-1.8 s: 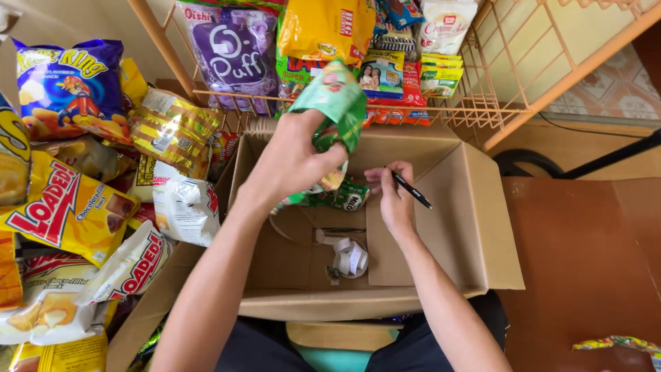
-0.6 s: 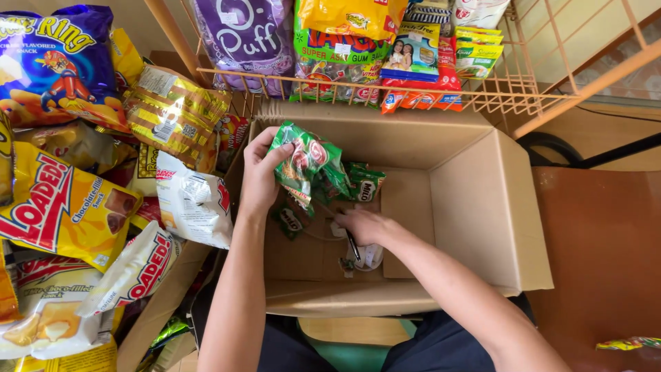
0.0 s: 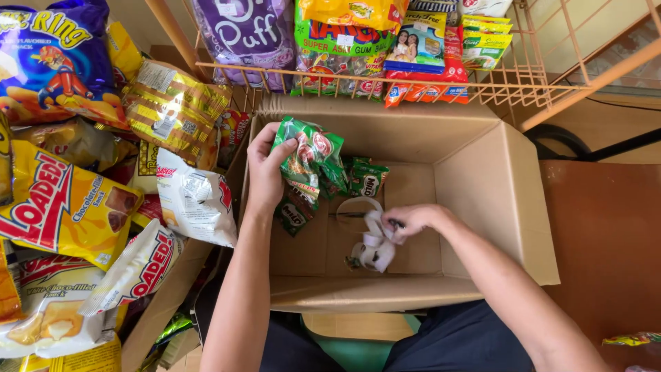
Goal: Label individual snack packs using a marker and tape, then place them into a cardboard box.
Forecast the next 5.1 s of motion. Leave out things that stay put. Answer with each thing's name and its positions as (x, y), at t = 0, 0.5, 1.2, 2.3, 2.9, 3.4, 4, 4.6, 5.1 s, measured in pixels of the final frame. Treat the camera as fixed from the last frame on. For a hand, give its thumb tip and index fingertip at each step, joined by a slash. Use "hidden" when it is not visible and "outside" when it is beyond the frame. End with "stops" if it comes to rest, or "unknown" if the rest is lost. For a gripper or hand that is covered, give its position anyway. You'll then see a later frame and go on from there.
strip of green Milo sachets: (318, 168) (320, 182) (327, 169) (360, 168) (371, 158) (354, 171) (334, 150) (341, 172) (350, 179)
black marker pen: (396, 223) (360, 181) (375, 181) (394, 192) (423, 186) (447, 189) (394, 209) (362, 237) (412, 198)
coiled white label tape: (375, 242) (374, 245) (374, 245) (374, 245) (374, 245) (374, 245) (374, 245) (374, 244) (388, 239)
left hand: (293, 141)/(295, 132) (299, 170)/(308, 160) (276, 155)/(282, 147) (331, 135)/(325, 123) (318, 129)/(323, 129) (268, 112)/(281, 115) (328, 118)/(315, 87) (300, 127)/(283, 111) (325, 143)/(309, 124)
right hand: (397, 244)/(394, 232) (356, 168)/(362, 163) (370, 163)/(375, 151) (382, 183)/(393, 176) (416, 176)/(429, 168) (447, 165)/(438, 161) (389, 206)/(396, 196) (371, 227)/(354, 216) (388, 196)/(404, 188)

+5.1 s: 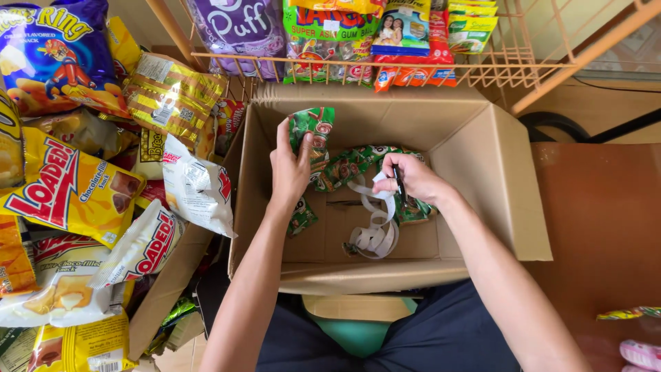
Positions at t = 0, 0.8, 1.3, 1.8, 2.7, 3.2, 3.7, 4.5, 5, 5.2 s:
strip of green Milo sachets: (336, 167) (339, 186) (345, 181) (349, 174) (351, 169) (356, 173) (355, 174) (358, 176) (365, 202) (359, 203)
black marker pen: (400, 186) (394, 191) (404, 177) (390, 199) (382, 200) (372, 198) (369, 209) (404, 178) (469, 182) (423, 200)
coiled white label tape: (376, 225) (373, 234) (378, 230) (375, 234) (372, 233) (372, 239) (375, 245) stops
left hand: (311, 133)/(295, 116) (385, 202)/(371, 193) (378, 218)/(374, 208) (370, 194)/(363, 191) (370, 198)/(363, 189) (360, 198)/(340, 148) (364, 198)/(340, 140) (356, 179)/(357, 169) (370, 210)/(365, 189) (365, 225)/(355, 197)
right hand: (376, 185)/(391, 177) (378, 187)/(394, 177) (390, 171)/(406, 167) (384, 183)/(399, 182) (383, 180)/(395, 182) (371, 178)/(376, 177) (364, 185)/(367, 183) (375, 166)/(399, 162) (481, 156)/(426, 132) (386, 178)/(357, 191)

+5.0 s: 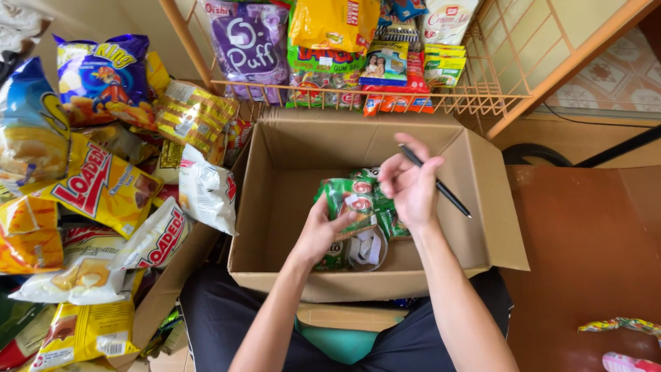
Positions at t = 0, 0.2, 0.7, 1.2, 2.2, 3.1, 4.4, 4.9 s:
strip of green Milo sachets: (353, 205) (347, 205) (354, 199) (350, 193) (349, 194) (354, 196) (327, 168) (314, 185)
black marker pen: (435, 181) (400, 198) (408, 197) (392, 203) (394, 201) (417, 191) (412, 171) (367, 220)
left hand: (357, 211)/(353, 193) (352, 224)/(345, 201) (362, 210)/(360, 188) (358, 206)/(354, 186) (365, 207)/(354, 194) (366, 205)/(354, 191) (318, 121)/(326, 113) (310, 155)/(310, 147)
right hand: (443, 158)/(399, 140) (367, 178)/(345, 192) (368, 173)/(371, 180) (356, 182)/(364, 189) (362, 183)/(376, 200) (390, 169)/(392, 185) (383, 157)/(379, 155) (357, 224)/(364, 217)

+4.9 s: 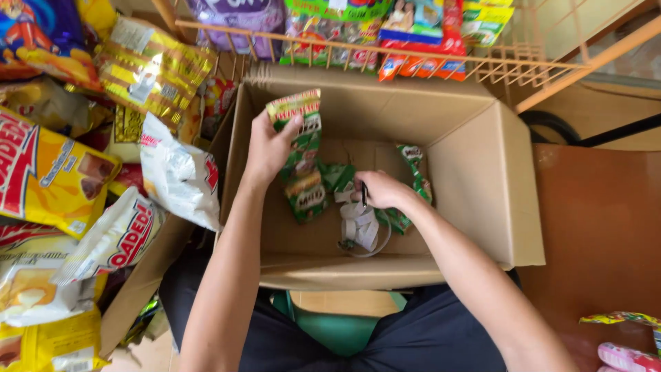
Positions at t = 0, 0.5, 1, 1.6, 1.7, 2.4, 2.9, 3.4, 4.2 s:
strip of green Milo sachets: (308, 160) (314, 161) (346, 169) (341, 160) (340, 161) (356, 168) (363, 188) (363, 184) (371, 186)
black marker pen: (364, 194) (369, 180) (415, 192) (400, 205) (395, 205) (434, 179) (389, 210) (395, 200) (448, 195)
coiled white label tape: (362, 224) (361, 223) (365, 227) (369, 224) (368, 225) (375, 221) (365, 242) stops
left hand: (303, 122)/(304, 111) (308, 123)/(307, 115) (380, 171)/(369, 139) (370, 172)/(354, 148) (372, 176)/(358, 150) (382, 189)/(369, 154) (352, 147)/(359, 162) (366, 166)/(366, 159) (378, 187)/(379, 165)
right hand: (353, 199)/(360, 190) (354, 190)/(360, 181) (383, 178)/(401, 171) (389, 176)/(404, 179) (383, 178)/(397, 181) (411, 160)/(428, 162) (378, 177)/(392, 184) (392, 174)/(407, 174) (433, 170)/(399, 164)

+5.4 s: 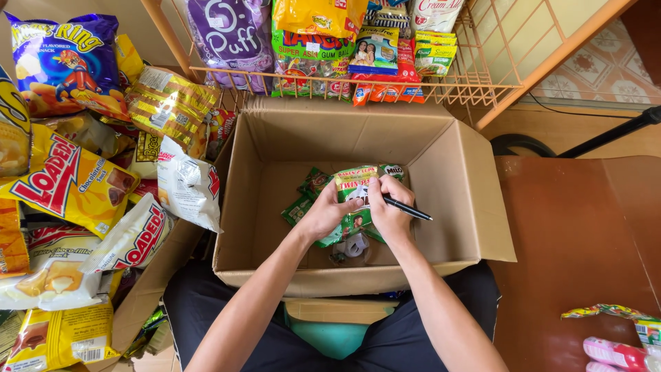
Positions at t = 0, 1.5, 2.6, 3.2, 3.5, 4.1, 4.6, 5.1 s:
strip of green Milo sachets: (354, 198) (316, 155) (305, 168) (300, 133) (286, 120) (331, 210) (338, 204) (342, 201)
black marker pen: (403, 207) (393, 145) hidden (401, 227) (393, 221) (385, 216) (363, 200) (445, 160)
coiled white label tape: (351, 246) (351, 246) (340, 229) (358, 231) (357, 230) (368, 230) (369, 238) (366, 237)
left hand: (363, 201)/(361, 181) (308, 117)/(322, 118) (296, 134)/(308, 154) (297, 40)/(304, 50) outside/(238, 7) (350, 199)/(347, 186) (358, 204)/(353, 188) (362, 205)/(350, 188)
right hand: (373, 179)/(382, 198) (369, 114)/(361, 119) (333, 198)/(326, 197) (406, 224)/(403, 225) (399, 216)/(391, 214) (393, 207)/(384, 203) (373, 197)/(374, 184) (429, 160)/(400, 180)

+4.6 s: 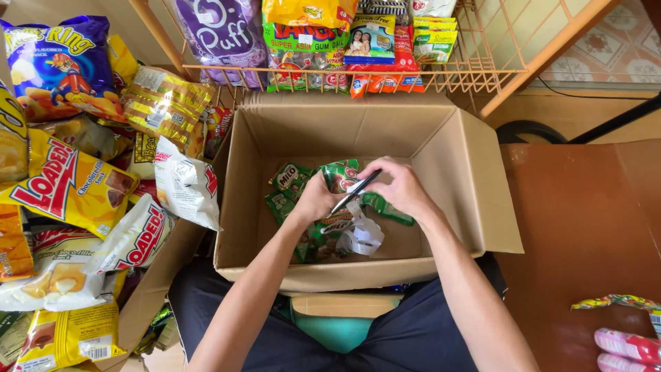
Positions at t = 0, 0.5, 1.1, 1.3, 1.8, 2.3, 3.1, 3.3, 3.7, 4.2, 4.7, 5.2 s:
strip of green Milo sachets: (333, 196) (336, 193) (336, 193) (335, 193) (338, 190) (342, 191) (341, 190) (341, 193) (343, 196) stops
black marker pen: (355, 191) (437, 148) (425, 154) (411, 170) (387, 192) (393, 192) (389, 188) (389, 189) (397, 194) (387, 178) (392, 197) (401, 189)
left hand: (352, 195)/(347, 180) (356, 197)/(344, 180) (356, 193)/(341, 180) (356, 192)/(342, 178) (358, 193)/(342, 179) (362, 202)/(348, 182) (360, 200)/(352, 175) (358, 188)/(355, 175) (353, 186)/(348, 179) (360, 200)/(357, 178) (363, 204)/(358, 174) (366, 207)/(363, 175)
right hand: (365, 188)/(365, 175) (421, 149)/(393, 171) (384, 161)/(392, 159) (381, 166)/(385, 165) (357, 184)/(364, 176) (370, 171)/(373, 169) (365, 187)/(372, 174) (368, 193)/(372, 180) (391, 193)/(401, 181) (361, 167)/(358, 159) (359, 171)/(364, 172) (366, 168)/(381, 189)

